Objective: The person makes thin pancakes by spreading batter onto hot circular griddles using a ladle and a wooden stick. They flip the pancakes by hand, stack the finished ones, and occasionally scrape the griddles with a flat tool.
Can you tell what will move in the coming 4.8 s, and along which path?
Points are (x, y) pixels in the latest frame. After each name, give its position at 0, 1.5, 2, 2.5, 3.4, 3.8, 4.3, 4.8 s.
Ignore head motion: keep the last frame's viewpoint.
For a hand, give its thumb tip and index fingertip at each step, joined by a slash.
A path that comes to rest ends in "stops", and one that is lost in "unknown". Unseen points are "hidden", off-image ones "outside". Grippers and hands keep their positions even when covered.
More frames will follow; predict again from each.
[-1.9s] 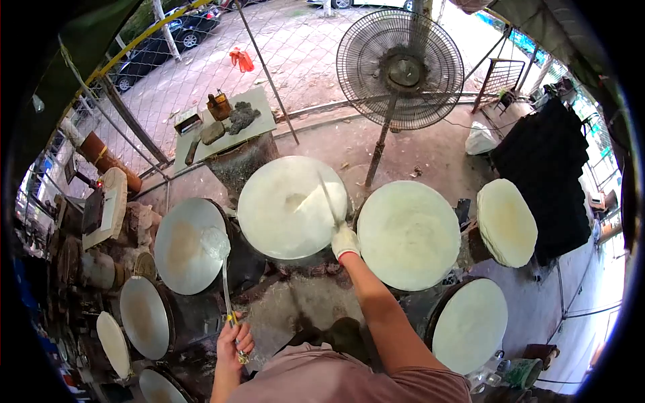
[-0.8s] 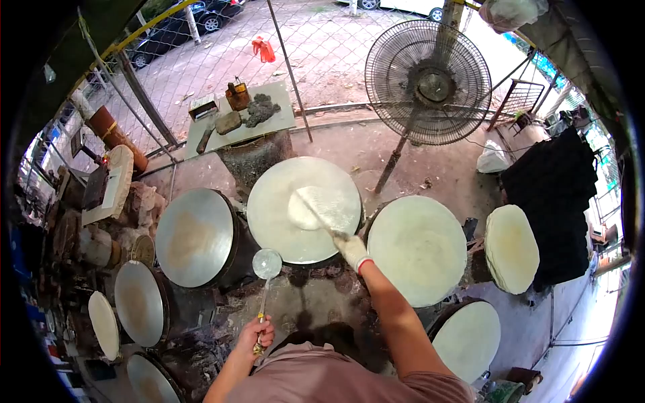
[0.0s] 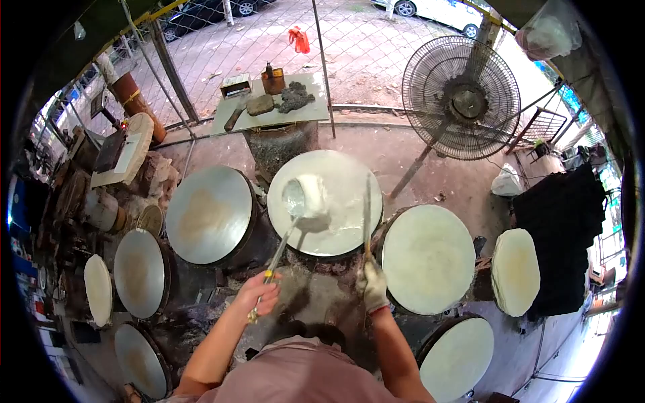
metal ladle with yellow handle: (282, 245) (182, 194) (167, 201) (151, 220) (125, 223) (125, 251) (127, 278) (139, 287)
long flat wooden spreading stick: (367, 237) (221, 207) (192, 205) (215, 199) (188, 213) (197, 210) (191, 188) (201, 193)
left hand: (274, 286)/(279, 281) (175, 222)/(175, 213) (160, 232)/(160, 214) (142, 253)/(143, 235) (135, 250)/(138, 247) (140, 271)/(139, 269) (143, 293)/(142, 291) (157, 301)/(155, 298)
right hand: (367, 265)/(363, 259) (220, 224)/(225, 218) (192, 213)/(198, 214) (217, 216)/(224, 214) (201, 213)/(204, 213) (205, 205)/(206, 206) (204, 188)/(205, 191) (206, 190)/(210, 195)

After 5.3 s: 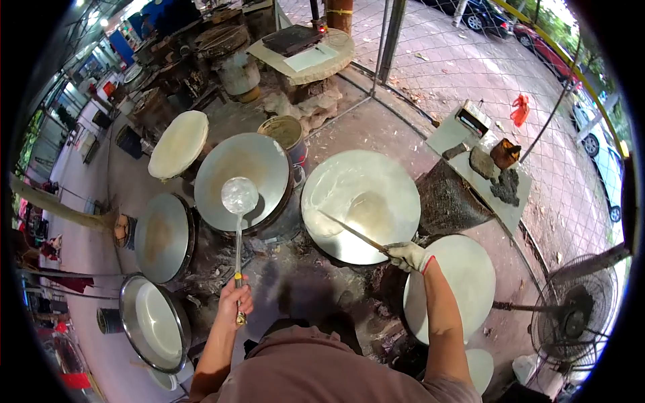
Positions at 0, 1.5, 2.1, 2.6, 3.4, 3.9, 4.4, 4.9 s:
metal ladle with yellow handle: (239, 248) (204, 274) (269, 292) (259, 276) (289, 282) (292, 286) (329, 254) (303, 280)
long flat wooden spreading stick: (365, 239) (333, 282) (362, 275) (393, 244) (389, 252) (387, 228) (349, 269) (347, 273)
left hand: (245, 287)/(247, 279) (199, 307)/(205, 301) (262, 330)/(270, 322) (252, 316)/(258, 307) (275, 316)/(278, 310) (287, 313)/(288, 312) (337, 282)/(332, 281) (300, 306)/(302, 305)
right hand: (391, 250)/(386, 251) (326, 300)/(329, 296) (366, 299)/(370, 292) (390, 262)/(396, 254) (386, 264)/(389, 257) (391, 249)/(391, 243) (349, 287)/(348, 283) (356, 288)/(358, 278)

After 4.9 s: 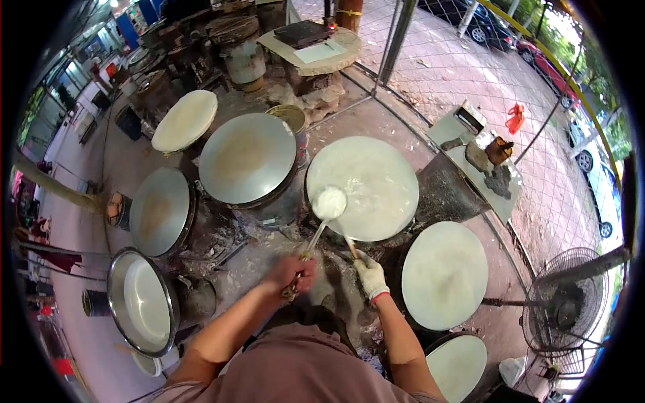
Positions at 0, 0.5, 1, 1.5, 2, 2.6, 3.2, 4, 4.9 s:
metal ladle with yellow handle: (315, 238) (191, 299) (141, 338) (155, 340) (101, 312) (135, 317) (75, 309) (159, 193) (227, 128)
long flat wooden spreading stick: (351, 245) (298, 231) (156, 294) (156, 314) (112, 287) (147, 304) (85, 284) (227, 235) (255, 152)
left hand: (311, 265)/(312, 264) (191, 318)/(198, 321) (150, 345)/(151, 348) (164, 349)/(166, 351) (110, 324)/(112, 326) (141, 322)/(141, 325) (85, 321)/(86, 323) (158, 222)/(154, 223) (214, 151)/(215, 147)
right hand: (359, 259)/(361, 252) (310, 255)/(310, 245) (165, 302)/(169, 298) (155, 311)/(160, 307) (115, 290)/(118, 287) (148, 305)/(153, 306) (89, 288)/(91, 286) (237, 248)/(242, 237) (251, 165)/(257, 164)

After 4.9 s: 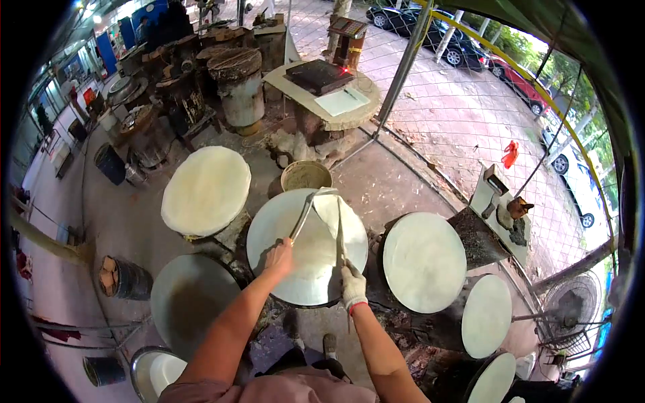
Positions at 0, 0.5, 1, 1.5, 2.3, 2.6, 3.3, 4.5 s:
metal ladle with yellow handle: (300, 223) (278, 220) (255, 231) (239, 256) (228, 269) (230, 285) (287, 322) (157, 370)
long flat wooden spreading stick: (342, 252) (335, 263) (316, 242) (324, 237) (308, 246) (315, 240) (338, 245) (278, 319)
left hand: (288, 254)/(286, 246) (263, 251)/(262, 241) (230, 266)/(238, 243) (217, 291)/(222, 271) (246, 306)/(248, 309) (253, 317)/(252, 320) (297, 360)/(290, 356) (174, 401)/(178, 395)
right hand: (344, 270)/(344, 265) (335, 275)/(339, 269) (327, 263)/(326, 260) (328, 255)/(328, 250) (321, 251)/(316, 252) (322, 238)/(321, 241) (348, 248)/(342, 249) (273, 330)/(277, 324)

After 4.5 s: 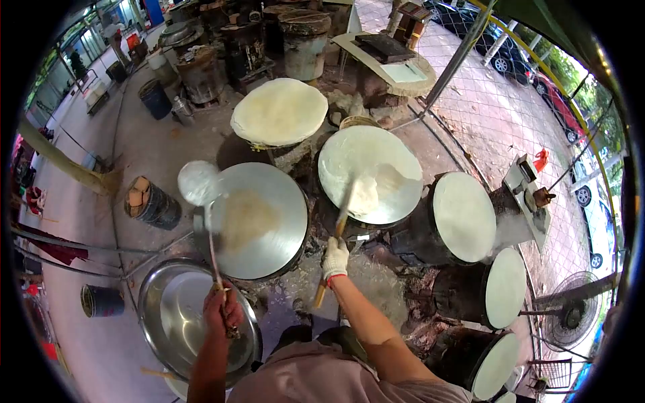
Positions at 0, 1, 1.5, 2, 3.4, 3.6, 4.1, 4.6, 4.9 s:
metal ladle with yellow handle: (212, 247) (362, 272) (399, 257) (369, 253) (382, 212) (396, 199) (375, 243) (267, 203) (246, 198)
long flat wooden spreading stick: (340, 230) (408, 235) (408, 245) (422, 208) (395, 231) (420, 217) (393, 222) (333, 213) (302, 219)
left hand: (219, 291)/(228, 283) (361, 319)/(364, 314) (400, 300)/(403, 295) (367, 296)/(371, 289) (394, 231)/(388, 238) (394, 220)/(397, 224) (383, 263)/(383, 267) (281, 240)/(273, 237) (246, 232)/(241, 226)
right hand: (334, 239)/(335, 237) (408, 251)/(407, 247) (417, 260)/(416, 256) (424, 223)/(424, 214) (398, 242)/(393, 241) (427, 230)/(421, 224) (406, 241)/(402, 232) (342, 232)/(338, 225) (306, 237)/(309, 228)

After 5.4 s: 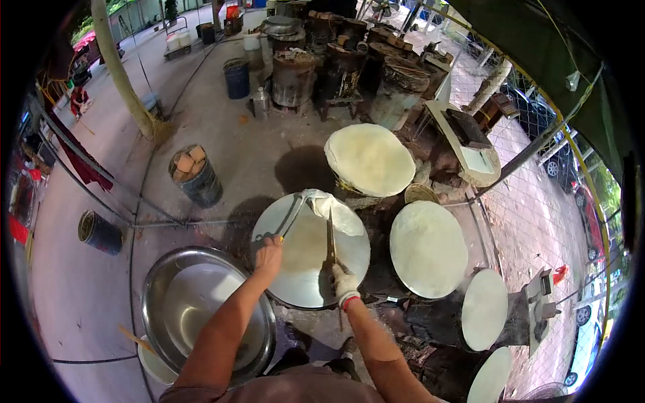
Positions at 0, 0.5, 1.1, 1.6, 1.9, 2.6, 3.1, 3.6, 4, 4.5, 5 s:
metal ladle with yellow handle: (291, 219) (268, 224) (243, 254) (241, 276) (221, 282) (225, 355) (240, 368) (227, 369) (195, 382) (183, 385) (205, 390)
long flat wooden spreading stick: (334, 257) (334, 249) (339, 242) (307, 247) (308, 239) (344, 240) (346, 239) (339, 285) (266, 325) (290, 321) (305, 328)
left hand: (277, 253)/(274, 238) (246, 255)/(252, 237) (219, 287)/(227, 270) (238, 313)/(231, 297) (242, 319)/(242, 316) (257, 373)/(255, 371) (272, 383)/(269, 380) (256, 390)/(254, 386) outside/(214, 401) outside outside
right hand: (335, 267)/(335, 263) (334, 266)/(335, 262) (345, 255)/(343, 252) (325, 259)/(325, 256) (330, 250)/(329, 251) (353, 238)/(345, 238) (348, 243)/(347, 246) (361, 288)/(360, 289) (272, 337)/(266, 334) (283, 334)/(282, 331) (304, 343)/(304, 342)

